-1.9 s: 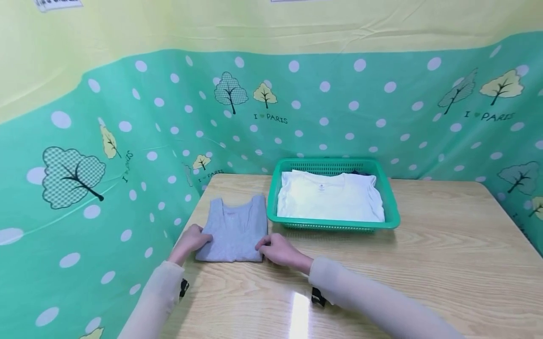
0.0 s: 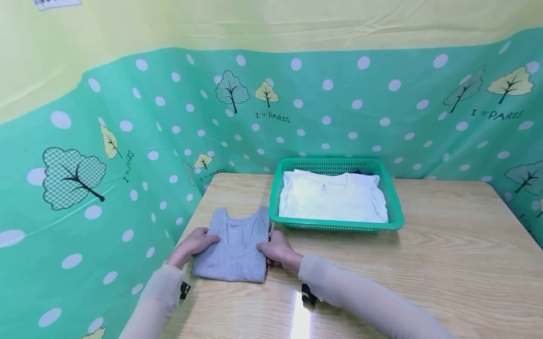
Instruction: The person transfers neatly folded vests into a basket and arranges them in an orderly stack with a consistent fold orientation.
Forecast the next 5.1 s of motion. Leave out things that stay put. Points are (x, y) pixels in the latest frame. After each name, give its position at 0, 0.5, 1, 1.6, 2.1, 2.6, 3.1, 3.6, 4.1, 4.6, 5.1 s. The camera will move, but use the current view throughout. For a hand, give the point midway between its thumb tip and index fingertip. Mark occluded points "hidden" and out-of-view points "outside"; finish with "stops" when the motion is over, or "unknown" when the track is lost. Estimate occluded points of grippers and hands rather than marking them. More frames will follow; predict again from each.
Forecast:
folded gray vest: (235, 248) (233, 249) (230, 251) (225, 251) (219, 249) (216, 241) (219, 230) (226, 220) (236, 211) (251, 201) (265, 195)
left hand: (209, 238) (209, 239) (205, 240) (197, 237) (192, 237) (189, 230) (191, 219) (199, 208) (210, 198) (224, 187) (238, 183)
right hand: (257, 250) (254, 246) (252, 245) (245, 246) (242, 245) (242, 238) (245, 228) (249, 216) (259, 206) (274, 196) (287, 190)

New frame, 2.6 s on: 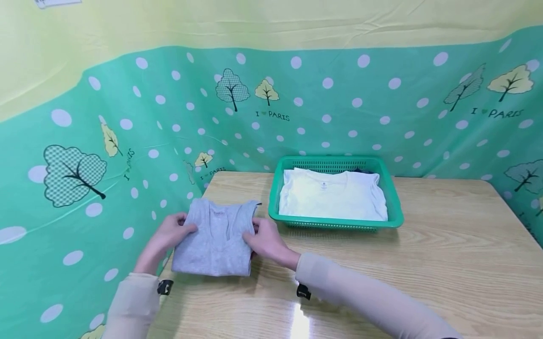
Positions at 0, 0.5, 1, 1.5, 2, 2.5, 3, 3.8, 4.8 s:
folded gray vest: (216, 239) (220, 228) (226, 218) (236, 209) (251, 199) (265, 193) (280, 189) (304, 182) (327, 188)
left hand: (189, 228) (192, 217) (200, 206) (210, 196) (224, 185) (238, 181) (253, 176) (277, 169) (296, 179)
right hand: (242, 236) (245, 226) (249, 214) (259, 204) (274, 194) (287, 188) (302, 181) (328, 173) (351, 181)

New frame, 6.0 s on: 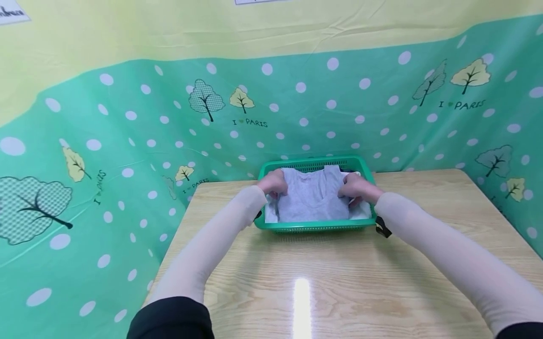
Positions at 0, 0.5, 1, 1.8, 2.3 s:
left hand: (282, 189) (283, 183) (285, 171) (280, 167) (287, 162)
right hand: (340, 194) (336, 191) (335, 165) (329, 167) (325, 170)

